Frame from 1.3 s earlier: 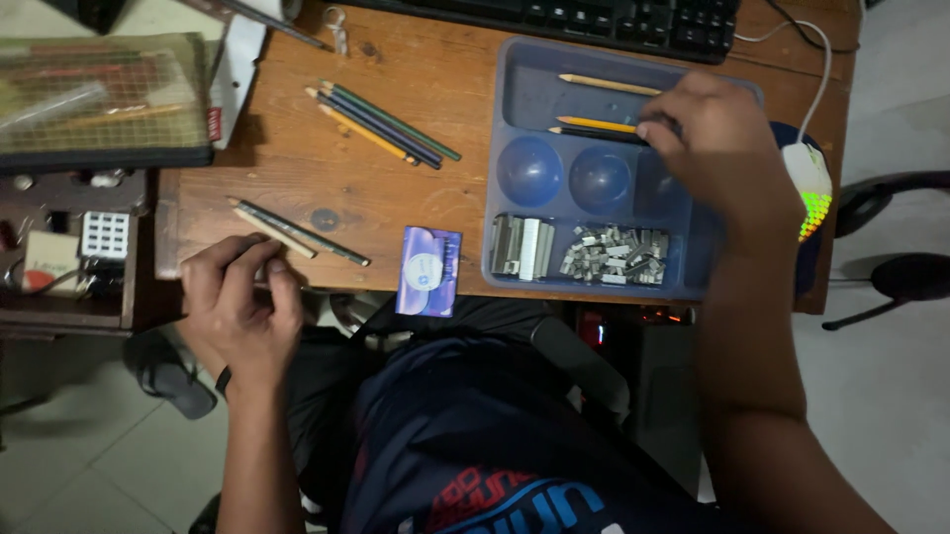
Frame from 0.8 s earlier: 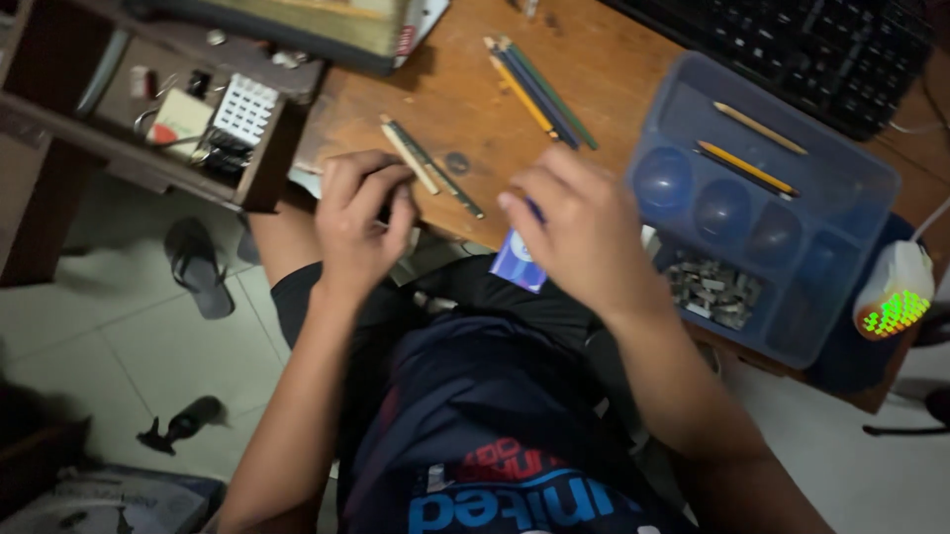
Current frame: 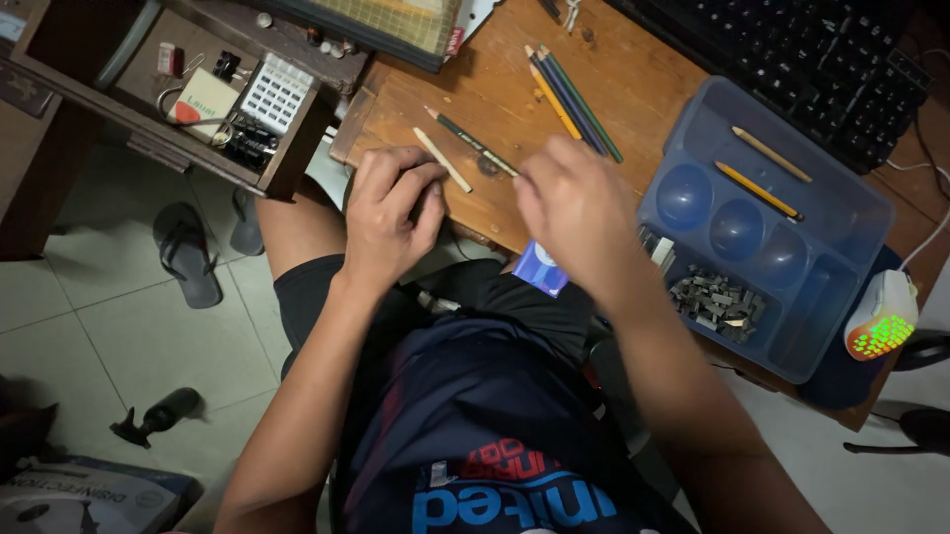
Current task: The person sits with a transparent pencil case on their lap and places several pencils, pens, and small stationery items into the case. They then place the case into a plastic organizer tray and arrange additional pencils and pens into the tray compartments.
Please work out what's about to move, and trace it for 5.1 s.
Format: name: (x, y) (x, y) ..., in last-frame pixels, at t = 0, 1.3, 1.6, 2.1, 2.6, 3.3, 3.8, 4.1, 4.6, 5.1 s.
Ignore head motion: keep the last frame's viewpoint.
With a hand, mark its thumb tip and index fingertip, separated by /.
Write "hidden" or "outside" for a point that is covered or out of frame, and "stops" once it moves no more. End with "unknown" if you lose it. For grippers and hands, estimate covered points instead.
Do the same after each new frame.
dark green pencil with lettering: (473, 144) (760, 180) (791, 160) stops
short pale wooden pencil: (442, 160) (442, 160) (442, 160) (442, 160) (449, 149) (758, 153) (763, 179) (762, 179) (765, 172) (769, 163)
right hand: (519, 182)/(530, 182) (801, 199)/(795, 191) (768, 173)/(766, 170) (483, 179)/(497, 171) (471, 170)/(484, 171) (779, 170)/(779, 168) (793, 189)/(787, 184) (790, 193)/(788, 181) (675, 156)/(679, 148) (625, 153)/(632, 165)

